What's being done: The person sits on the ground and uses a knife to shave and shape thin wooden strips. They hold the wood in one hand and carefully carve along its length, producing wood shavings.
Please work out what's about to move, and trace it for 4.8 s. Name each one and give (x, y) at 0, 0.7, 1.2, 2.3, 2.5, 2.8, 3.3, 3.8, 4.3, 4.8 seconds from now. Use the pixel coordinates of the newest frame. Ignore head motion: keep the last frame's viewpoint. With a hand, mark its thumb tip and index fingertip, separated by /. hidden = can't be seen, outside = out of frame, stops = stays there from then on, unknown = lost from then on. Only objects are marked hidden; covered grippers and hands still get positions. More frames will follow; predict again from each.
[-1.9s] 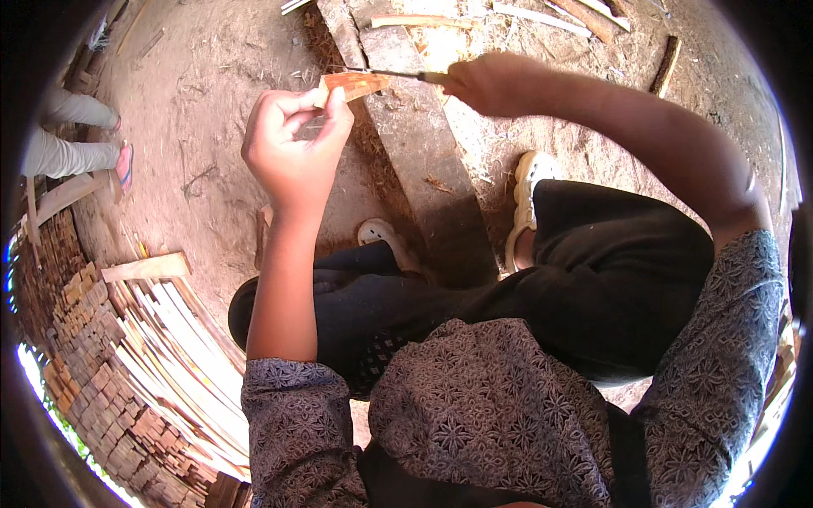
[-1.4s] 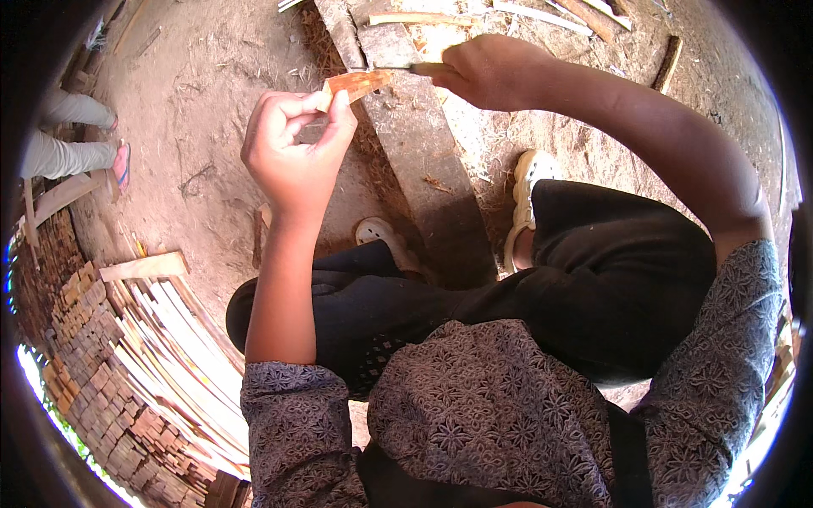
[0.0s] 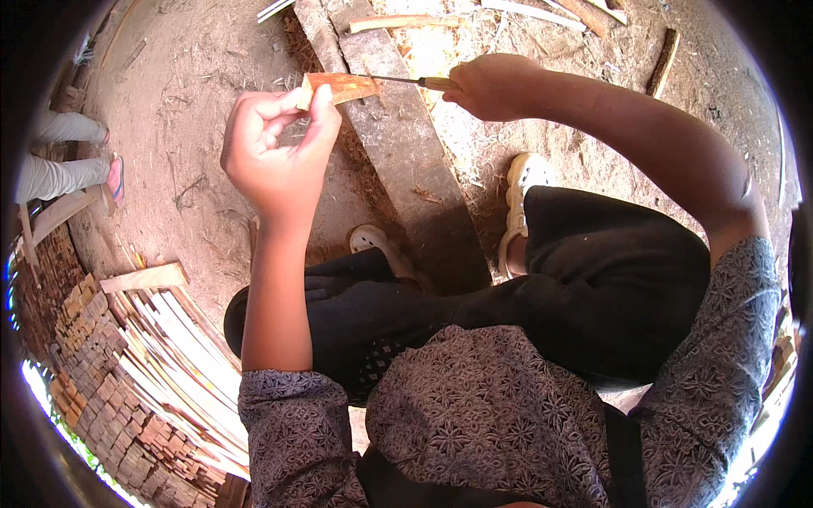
short orange-brown wooden strip: (342, 88) (352, 87) (356, 88) (320, 89) (282, 93) (278, 114) (269, 111) (269, 114) (269, 117) (276, 117)
curved knife with wooden handle: (417, 81) (349, 65) (421, 83) (440, 108) (475, 196) (471, 164) (451, 118) (463, 58) (390, 55) (440, 50)
left hand: (319, 95)/(302, 97) (325, 92)/(307, 92) (324, 98)/(308, 98) (279, 98)/(257, 97) (239, 104)/(216, 107) (237, 121)/(213, 127) (223, 126)/(203, 129) (225, 126)/(204, 128) (226, 129)/(206, 133) (237, 126)/(216, 126)
right hand: (448, 93)/(475, 91) (411, 83)/(425, 74) (445, 94)/(467, 97) (464, 124)/(479, 125) (492, 200)/(495, 191) (489, 165)/(498, 156) (467, 132)/(479, 125) (464, 71)/(491, 95) (403, 60)/(443, 68) (456, 59)/(483, 64)

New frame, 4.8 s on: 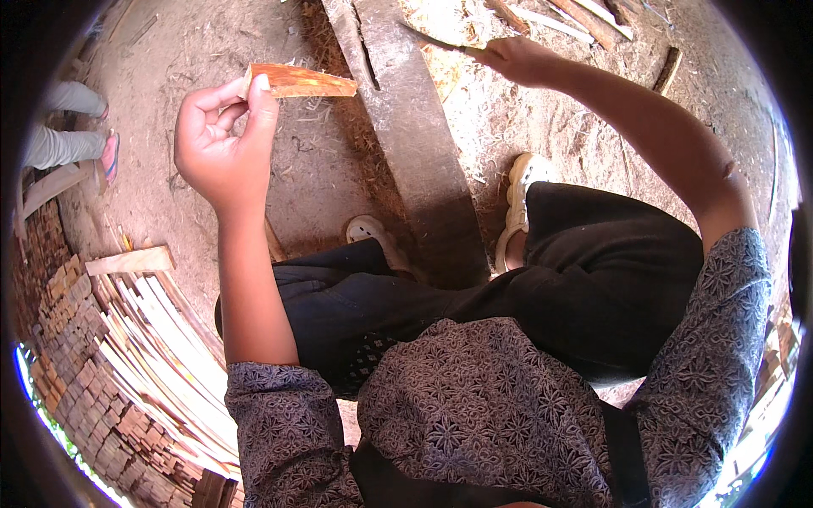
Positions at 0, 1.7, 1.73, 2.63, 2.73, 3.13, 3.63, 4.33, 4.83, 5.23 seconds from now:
short orange-brown wooden strip: (301, 83) (394, 84) (392, 85) (377, 105) (375, 107) (407, 115) (402, 153) (418, 163) (418, 165) (421, 157)
curved knife with wooden handle: (455, 47) (552, 53) (542, 46) (547, 144) (566, 149) (550, 150) (459, 179) (477, 163) (451, 170) (476, 146)
left hand: (260, 86)/(239, 83) (438, 48)/(436, 39) (440, 45)/(438, 37) (362, 30)/(359, 29) (390, 27)/(371, 24) (387, 90)/(365, 83) (378, 158)/(347, 153) (390, 191)/(382, 176) (404, 175)/(387, 171) (407, 171)/(388, 169)
right hand: (470, 56)/(493, 64) (589, 97)/(572, 80) (589, 92)/(570, 73) (578, 202)/(568, 188) (588, 209)/(587, 185) (560, 205)/(557, 163) (477, 216)/(474, 185) (486, 224)/(494, 171) (471, 214)/(468, 170) (485, 214)/(499, 159)

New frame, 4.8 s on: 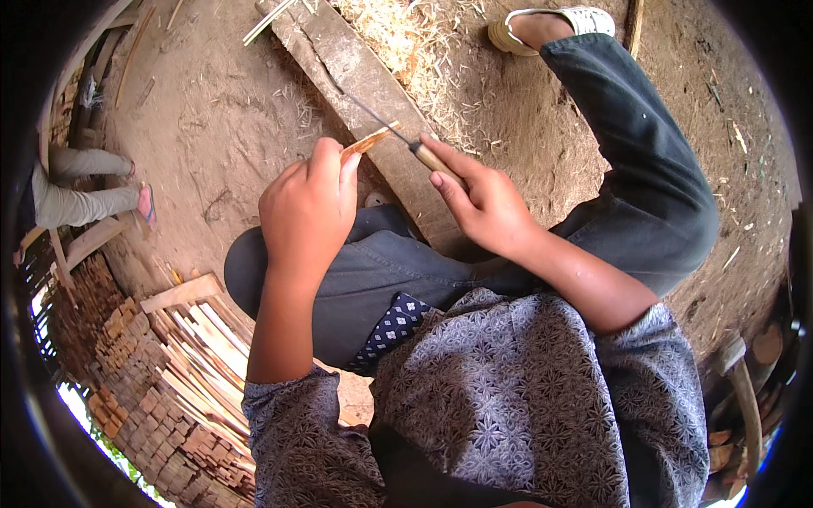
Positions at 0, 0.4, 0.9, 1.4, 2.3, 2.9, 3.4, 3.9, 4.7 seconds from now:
short orange-brown wooden strip: (363, 144) (364, 136) (368, 132) (369, 134) (370, 130) (365, 136) (373, 156) (361, 147) (380, 146)
curved knife with wooden handle: (406, 141) (410, 110) (421, 148) (419, 105) (421, 143) (426, 144) (417, 160) (429, 138) (410, 150)
left hand: (351, 155)/(338, 156) (355, 152)/(339, 155) (362, 141)/(344, 148) (366, 142)/(347, 147) (367, 140)/(350, 144) (370, 141)/(349, 145) (389, 186)/(363, 196) (357, 161)/(339, 169) (379, 184)/(363, 184)
right hand: (437, 177)/(427, 136) (441, 171)/(437, 115) (439, 177)/(432, 143) (447, 163)/(446, 116) (442, 177)/(437, 139) (440, 164)/(438, 145) (452, 193)/(442, 170) (442, 154)/(439, 135) (422, 167)/(432, 154)

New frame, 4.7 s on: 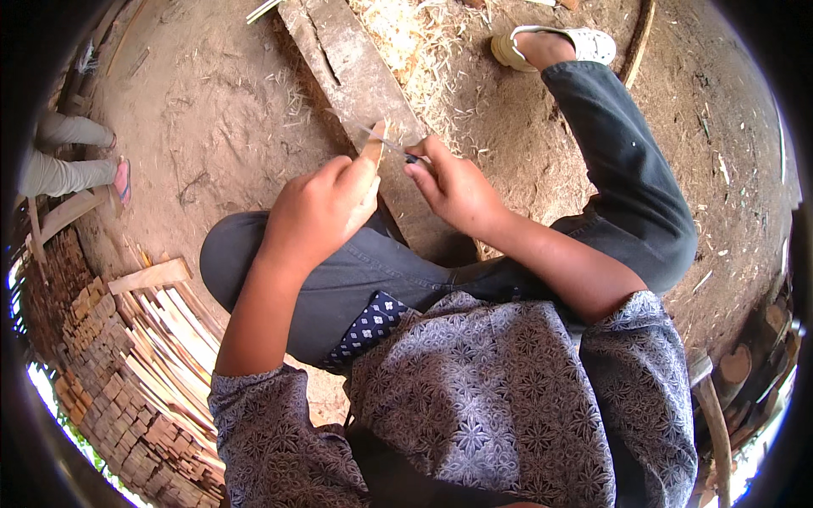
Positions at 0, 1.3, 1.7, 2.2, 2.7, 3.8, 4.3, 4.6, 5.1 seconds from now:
short orange-brown wooden strip: (373, 144) (367, 150) (347, 102) (375, 84) (367, 91) (356, 79) (361, 88) stops
curved knife with wooden handle: (400, 151) (426, 153) (408, 121) (405, 97) (415, 105) (415, 114) (369, 82) (413, 113) (386, 95)
left hand: (368, 182)/(353, 180) (356, 151)/(342, 152) (328, 90)/(314, 94) (374, 44)/(351, 54) (363, 53)/(345, 60) (328, 35)/(316, 51) (335, 47)/(327, 57) (340, 47)/(330, 58) (340, 57)/(331, 58)
right hand: (410, 169)/(421, 157) (437, 166)/(436, 150) (419, 144)/(420, 128) (418, 122)/(415, 109) (431, 126)/(432, 111) (439, 146)/(439, 131) (388, 114)/(387, 90) (431, 142)/(433, 128) (402, 123)/(404, 106)

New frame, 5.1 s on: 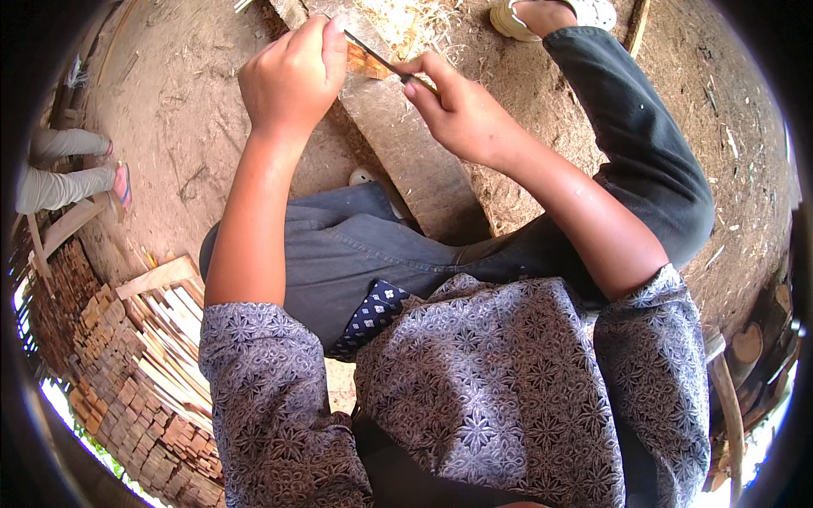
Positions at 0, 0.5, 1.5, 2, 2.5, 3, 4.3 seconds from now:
curved knife with wooden handle: (387, 65) (407, 75) (418, 64) (424, 69) (413, 70) (423, 77) (407, 66)
left hand: (337, 26)/(327, 28) (359, 31)/(343, 37) (372, 15)/(358, 20) (373, 15)/(358, 17) (359, 24)/(347, 27) (358, 24)/(346, 36) (354, 25)/(340, 40)
right hand: (407, 92)/(408, 76) (436, 99)/(434, 88) (431, 84)/(456, 84) (446, 103)/(456, 96) (424, 95)/(452, 98) (455, 112)/(460, 112) (415, 92)/(440, 93)

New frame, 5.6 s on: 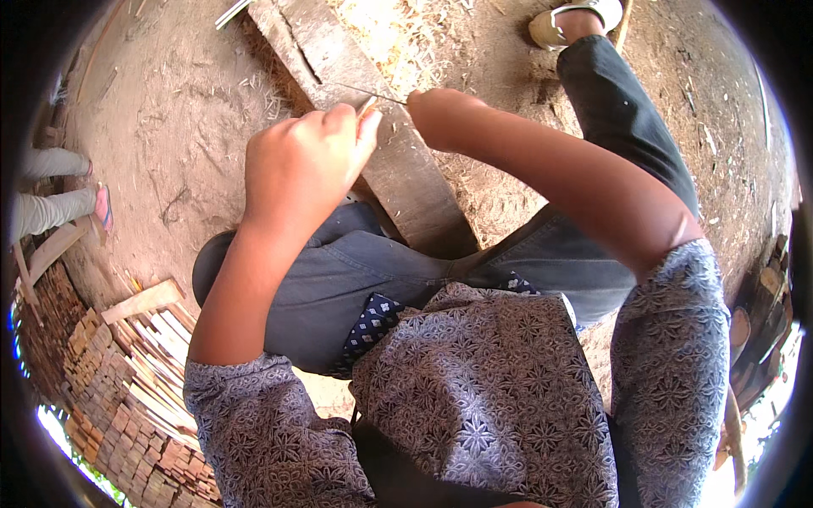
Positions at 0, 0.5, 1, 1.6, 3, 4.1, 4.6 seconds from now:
short orange-brown wooden strip: (366, 109) (352, 122) (371, 109) (376, 117) (347, 125) (359, 104) (378, 98)
curved knife with wooden handle: (387, 98) (383, 106) (392, 90) (414, 105) (375, 110) (367, 103) (395, 108)
left hand: (367, 118)/(333, 138) (355, 123)/(325, 141) (374, 131)/(346, 150) (396, 147)/(366, 165) (354, 123)/(322, 143) (350, 101)/(312, 123) (362, 90)/(331, 111)
right hand: (429, 127)/(426, 115) (417, 137)/(432, 127) (427, 121)/(430, 114) (440, 133)/(446, 127) (415, 136)/(426, 129) (398, 135)/(404, 124) (422, 141)/(426, 133)

